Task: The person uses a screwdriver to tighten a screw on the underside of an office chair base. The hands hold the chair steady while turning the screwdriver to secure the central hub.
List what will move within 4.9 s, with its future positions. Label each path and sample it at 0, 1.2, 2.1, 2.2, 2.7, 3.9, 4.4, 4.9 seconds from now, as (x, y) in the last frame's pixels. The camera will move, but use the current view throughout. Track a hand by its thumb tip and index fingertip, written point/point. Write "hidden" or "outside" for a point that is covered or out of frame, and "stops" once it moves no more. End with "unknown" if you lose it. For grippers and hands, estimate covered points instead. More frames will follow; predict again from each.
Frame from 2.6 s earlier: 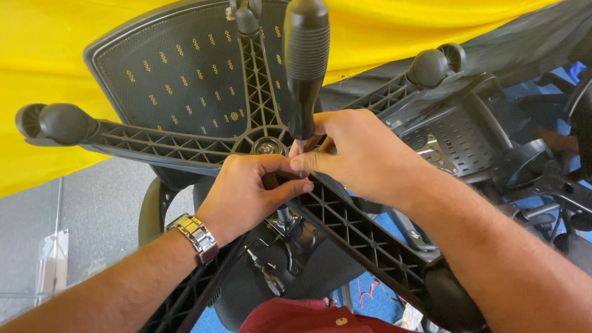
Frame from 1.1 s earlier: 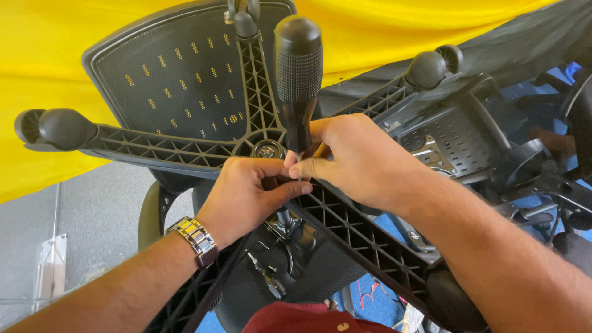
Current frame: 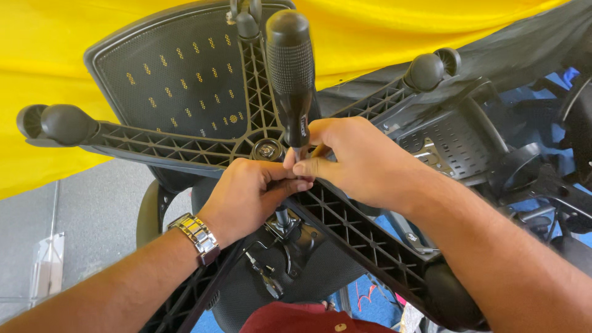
black-handled screwdriver: (293, 93) (306, 94) (297, 90) (295, 88) (301, 91) (298, 98) (299, 93) (307, 89)
right hand: (297, 171)/(293, 162) (292, 173)/(305, 156) (287, 162)/(292, 149) (293, 157)/(294, 147) (293, 165)/(296, 147) (289, 166)/(297, 156) (293, 164)/(299, 156) (297, 164)/(296, 155)

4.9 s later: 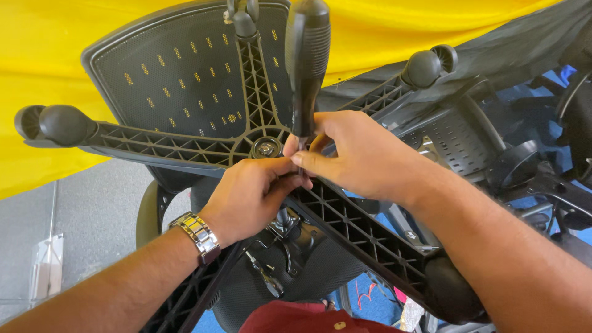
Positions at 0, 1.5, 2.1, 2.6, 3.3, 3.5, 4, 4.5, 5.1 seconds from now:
black-handled screwdriver: (305, 86) (304, 92) (304, 90) (300, 84) (305, 95) (298, 95) (289, 100) (287, 92) (297, 88)
left hand: (301, 179)/(308, 175) (300, 180)/(304, 173) (302, 179)/(308, 175) (302, 180)/(304, 172) (306, 185)/(302, 178) (307, 187)/(297, 180) (300, 181)/(294, 176) (305, 184)/(299, 176) (302, 189)/(307, 175)
right hand: (297, 162)/(295, 153) (297, 162)/(298, 154) (295, 161)/(297, 155) (296, 165)/(297, 156) (290, 162)/(297, 154) (289, 164)/(297, 151) (286, 159)/(292, 148) (285, 154)/(289, 144) (295, 146)/(281, 120)

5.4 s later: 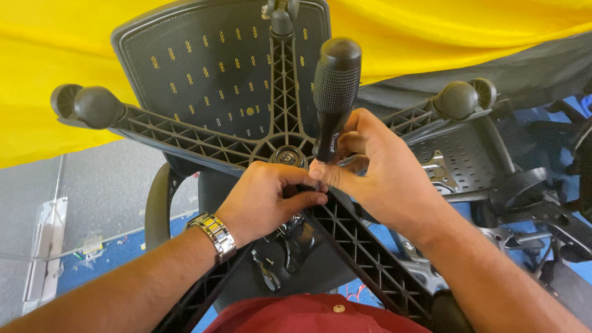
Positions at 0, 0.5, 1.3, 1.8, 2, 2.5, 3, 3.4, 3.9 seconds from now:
black-handled screwdriver: (332, 113) (336, 121) (330, 130) (329, 117) (329, 123) (325, 123) (329, 125) (322, 125) (320, 122)
left hand: (322, 201)/(321, 190) (317, 201)/(314, 188) (316, 201)/(314, 192) (314, 197)/(317, 186) (313, 197)/(315, 191) (314, 196)/(310, 187) (313, 196)/(307, 192) (306, 193)/(306, 189) (309, 195)/(310, 192)
right hand: (315, 168)/(321, 138) (318, 179)/(317, 171) (311, 187)/(317, 177) (311, 172)/(311, 163) (311, 179)/(321, 168) (312, 182)/(317, 173) (309, 182)/(311, 174) (301, 187)/(306, 174) (301, 185)/(310, 175)

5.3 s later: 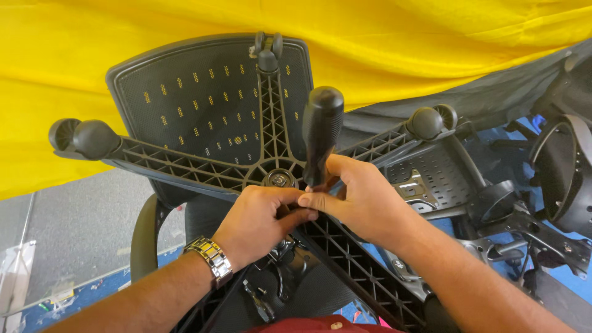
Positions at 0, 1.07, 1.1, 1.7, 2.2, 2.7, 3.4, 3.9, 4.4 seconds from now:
black-handled screwdriver: (319, 146) (320, 140) (320, 140) (315, 141) (308, 138) (310, 133) (310, 133) (310, 138) (316, 137)
right hand: (305, 200)/(313, 187) (304, 196)/(311, 186) (304, 198)/(314, 187) (303, 194)/(309, 185) (304, 191)/(305, 184) (302, 190)/(304, 185) (302, 189)/(307, 184) (297, 192)/(300, 187) (303, 192)/(300, 185)

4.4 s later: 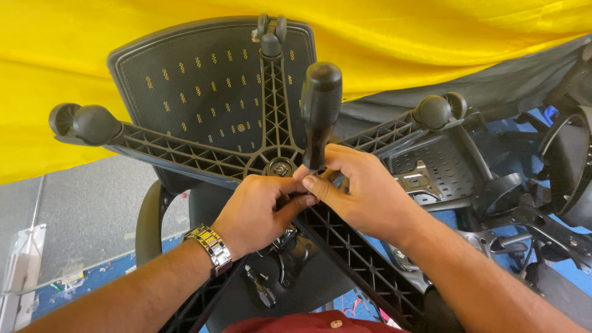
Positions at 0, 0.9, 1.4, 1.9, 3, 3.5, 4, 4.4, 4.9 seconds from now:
right hand: (304, 184)/(302, 177) (301, 192)/(310, 184) (304, 193)/(314, 179) (305, 194)/(318, 183) (303, 192)/(307, 180) (304, 196)/(312, 184) (304, 190)/(307, 175) (305, 189)/(316, 181) (301, 190)/(304, 175)

